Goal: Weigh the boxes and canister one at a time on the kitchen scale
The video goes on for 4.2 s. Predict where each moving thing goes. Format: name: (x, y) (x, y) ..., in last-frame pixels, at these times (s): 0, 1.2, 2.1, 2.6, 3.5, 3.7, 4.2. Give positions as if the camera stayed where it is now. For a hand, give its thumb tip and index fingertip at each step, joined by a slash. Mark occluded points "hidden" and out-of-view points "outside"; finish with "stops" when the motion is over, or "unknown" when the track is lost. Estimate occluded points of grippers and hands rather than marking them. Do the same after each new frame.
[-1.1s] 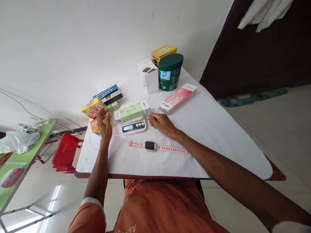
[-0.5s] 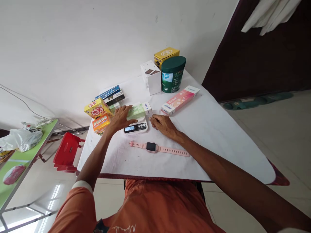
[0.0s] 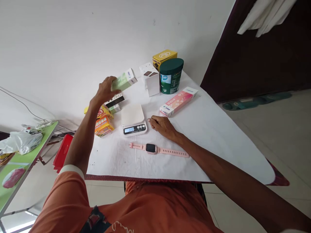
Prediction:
light green and white long box: (122, 81) (109, 95) stops
pink and white long box: (178, 101) (180, 100) (137, 106) (133, 113) (130, 115) (132, 113) (116, 110)
left hand: (119, 93)/(118, 81) (185, 106)/(171, 100) (132, 114)/(130, 107) (129, 119)/(128, 111) (115, 117)/(109, 110) (134, 119)/(129, 110) (117, 118)/(113, 109)

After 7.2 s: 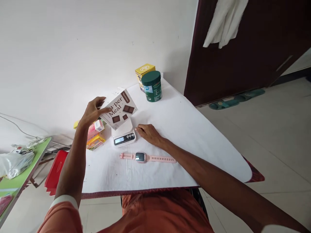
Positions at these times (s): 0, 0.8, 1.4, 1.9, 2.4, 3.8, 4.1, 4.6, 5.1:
white Super Meal box: (118, 109) (116, 117) (116, 117) (118, 116) (114, 90) (113, 96) stops
dark green canister: (152, 87) (152, 87) (152, 87) (152, 87) (152, 87) (155, 85) (144, 80) (112, 114) (111, 116)
left hand: (111, 110)/(108, 101) (99, 126)/(91, 116) (99, 133)/(90, 125) (115, 119)/(113, 109) (113, 87)/(107, 85) (161, 82)/(148, 73) (146, 77)/(132, 66) (113, 112)/(102, 102) (112, 114)/(99, 103)

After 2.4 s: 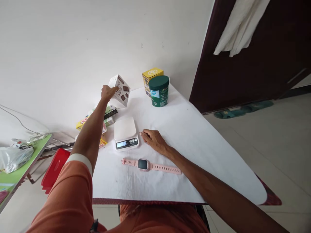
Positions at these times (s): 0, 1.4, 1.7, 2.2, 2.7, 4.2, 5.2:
white Super Meal box: (120, 91) (112, 92) stops
dark green canister: (159, 91) (162, 90) (152, 84) (116, 117) (115, 119) (116, 108) (121, 104)
left hand: (119, 89)/(112, 86) (169, 87)/(155, 77) (154, 81)/(141, 68) (118, 115)/(107, 103) (117, 117)/(104, 104) (117, 105)/(105, 94) (125, 105)/(116, 93)

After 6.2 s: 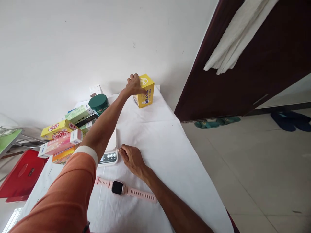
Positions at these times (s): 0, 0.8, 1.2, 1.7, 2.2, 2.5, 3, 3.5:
yellow WATER box: (144, 91) (94, 119) (92, 130) stops
left hand: (149, 95)/(141, 80) (93, 124)/(86, 101) (88, 136)/(85, 115) (88, 135)/(80, 110) (68, 155)/(76, 159) (77, 153)/(81, 160) (81, 153)/(85, 160) (82, 154)/(86, 160)
right hand: (119, 149)/(125, 155) (118, 149)/(123, 158) (116, 150)/(123, 158) (114, 150)/(122, 159) (112, 151)/(122, 159) (113, 151)/(122, 159) (116, 153)/(124, 160) (107, 156)/(118, 153)

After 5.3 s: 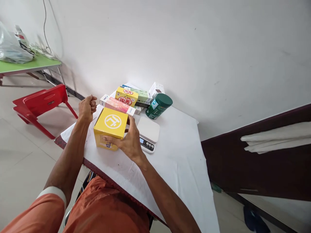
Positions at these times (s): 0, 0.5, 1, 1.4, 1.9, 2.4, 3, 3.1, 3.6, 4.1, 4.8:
dark green canister: (158, 106) (158, 106) (157, 107) (158, 107) (162, 116) (157, 120) (158, 119) (158, 119) (158, 119) (158, 119) (188, 116)
yellow WATER box: (110, 129) (107, 120) stops
right hand: (102, 139)/(122, 111) (97, 136)/(126, 104) (152, 100)/(173, 94) (157, 101)/(172, 97) (161, 111)/(176, 100) (154, 116)/(170, 106) (188, 128)/(176, 124) (183, 134)/(170, 131) (178, 139)/(166, 137) (149, 124)/(164, 116) (179, 116)/(193, 118)

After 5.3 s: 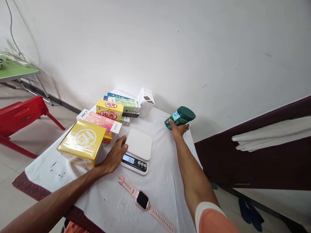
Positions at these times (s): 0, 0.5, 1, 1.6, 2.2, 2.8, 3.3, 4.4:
white Super Meal box: (145, 102) (145, 100) (151, 107) (165, 128) (150, 140) (151, 139) (151, 139) (158, 140)
right hand: (168, 121)/(184, 123) (146, 98)/(156, 99) (155, 106)/(162, 106) (182, 133)/(188, 128) (168, 151)/(172, 133) (184, 161)/(168, 153) (182, 160)/(166, 154) (163, 154)/(172, 144)

